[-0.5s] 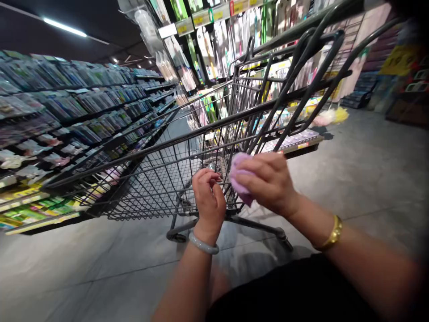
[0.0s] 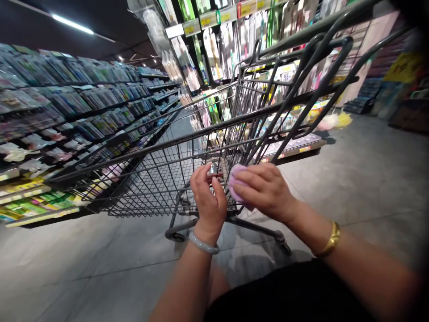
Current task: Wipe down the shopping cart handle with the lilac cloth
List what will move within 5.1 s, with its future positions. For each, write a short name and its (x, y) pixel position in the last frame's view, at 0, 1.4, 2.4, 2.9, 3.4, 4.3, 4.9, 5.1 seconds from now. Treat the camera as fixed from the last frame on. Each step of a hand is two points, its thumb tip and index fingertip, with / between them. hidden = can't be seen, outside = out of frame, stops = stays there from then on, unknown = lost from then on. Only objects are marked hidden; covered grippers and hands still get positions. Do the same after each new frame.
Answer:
dark metal shopping cart: (206, 154) (208, 152) (238, 145) (234, 146) (229, 144) (219, 149) (211, 150) (208, 151)
lilac cloth: (237, 182) (244, 174) (305, 135) (290, 137) (262, 158) (226, 187) (220, 198) (225, 192)
left hand: (216, 181)/(210, 164) (216, 178)/(219, 165) (246, 103)/(231, 134) (243, 105)/(230, 136) (236, 108)/(224, 139) (213, 117)/(209, 145) (200, 121)/(192, 153) (193, 122)/(188, 154)
right hand: (240, 188)/(237, 183) (243, 180)/(241, 175) (290, 140)/(299, 127) (281, 146)/(289, 133) (259, 168)/(261, 161) (229, 208)/(226, 205) (220, 218)/(218, 216) (225, 210)/(222, 207)

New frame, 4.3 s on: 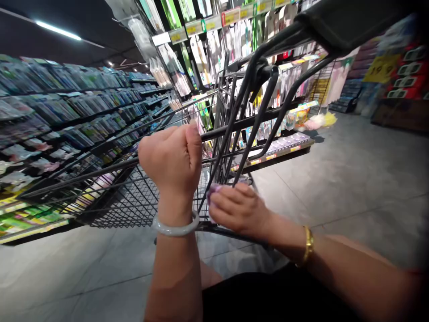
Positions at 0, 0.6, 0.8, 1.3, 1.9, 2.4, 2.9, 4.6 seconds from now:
dark metal shopping cart: (201, 157) (192, 159) (189, 160) (160, 165) (168, 153) (145, 170) (133, 166) hidden
lilac cloth: (214, 192) (209, 203) (211, 198) (203, 193) (221, 186) (177, 196) (170, 176) hidden
left hand: (192, 127)/(192, 153) (179, 132)/(173, 163) (173, 133)/(170, 163) (180, 139)/(191, 134) (144, 132)/(167, 156) (102, 154)/(129, 180) (107, 162)/(106, 148) unknown
right hand: (217, 213)/(213, 211) (208, 223)/(207, 222) (212, 216)/(209, 214) (206, 211)/(205, 209) (220, 182)/(212, 175) (169, 174)/(171, 162) (165, 161)/(169, 152) unknown

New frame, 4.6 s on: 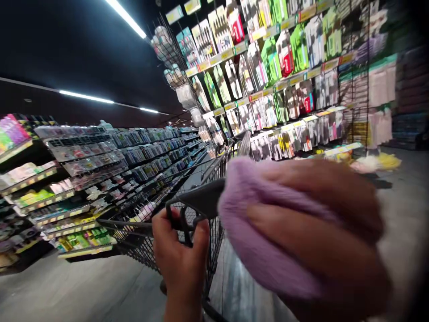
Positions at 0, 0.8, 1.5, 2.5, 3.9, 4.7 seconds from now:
dark metal shopping cart: hidden (157, 222) (116, 263) (111, 263) outside (7, 311)
lilac cloth: (261, 224) (219, 158) (98, 232) outside outside (15, 259)
right hand: (239, 228)/(246, 222) (208, 163)/(211, 161) (81, 250)/(108, 232) outside/(12, 259) outside (32, 273)/(13, 256)

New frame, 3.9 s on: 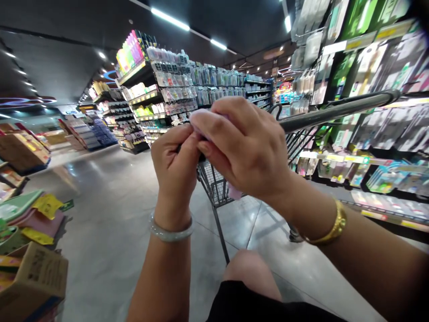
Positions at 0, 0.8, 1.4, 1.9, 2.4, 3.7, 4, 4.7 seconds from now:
dark metal shopping cart: (231, 161) (243, 156) (238, 161) (240, 156) (254, 141) hidden (271, 138) (275, 146)
lilac cloth: (208, 125) (238, 124) (261, 140) (221, 168) (233, 157) (263, 162) (260, 149) (269, 144)
left hand: (201, 131)/(203, 155) (196, 133)/(213, 132) (206, 126)/(222, 142) unknown
right hand: (205, 142)/(195, 117) (245, 141)/(237, 121) (241, 160)/(242, 159) (226, 173)/(221, 176) (234, 160)/(225, 159) (260, 144)/(252, 142) (263, 150)/(254, 149) (276, 147)/(266, 144)

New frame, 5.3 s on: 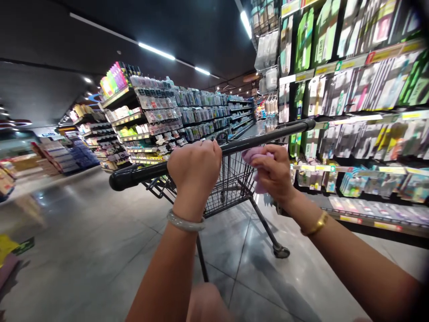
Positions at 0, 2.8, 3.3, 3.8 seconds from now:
dark metal shopping cart: (221, 174) (216, 190) (227, 195) (267, 194)
lilac cloth: (255, 161) (260, 194) (338, 198) (295, 198)
left hand: (216, 142)/(209, 156) (222, 169)/(215, 178) (197, 180)/(203, 173) (241, 187)/(249, 154)
right hand: (259, 166)/(251, 165) (249, 201)/(249, 207) (340, 181)/(354, 191) (290, 180)/(300, 165)

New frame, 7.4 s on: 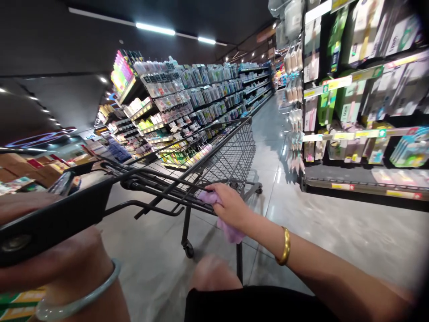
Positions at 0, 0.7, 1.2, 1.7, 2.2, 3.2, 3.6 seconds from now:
dark metal shopping cart: hidden (196, 180) (204, 175) (204, 177) (210, 179) (220, 189) (219, 191)
lilac cloth: (220, 210) (216, 198) (217, 200) (211, 197) (218, 196) (236, 169) (234, 175)
right hand: (219, 202)/(207, 191) (216, 196)/(206, 187) (221, 200)/(211, 192) (222, 198)/(209, 192) (226, 193)/(215, 189) (243, 167)/(232, 161) (236, 174)/(225, 170)

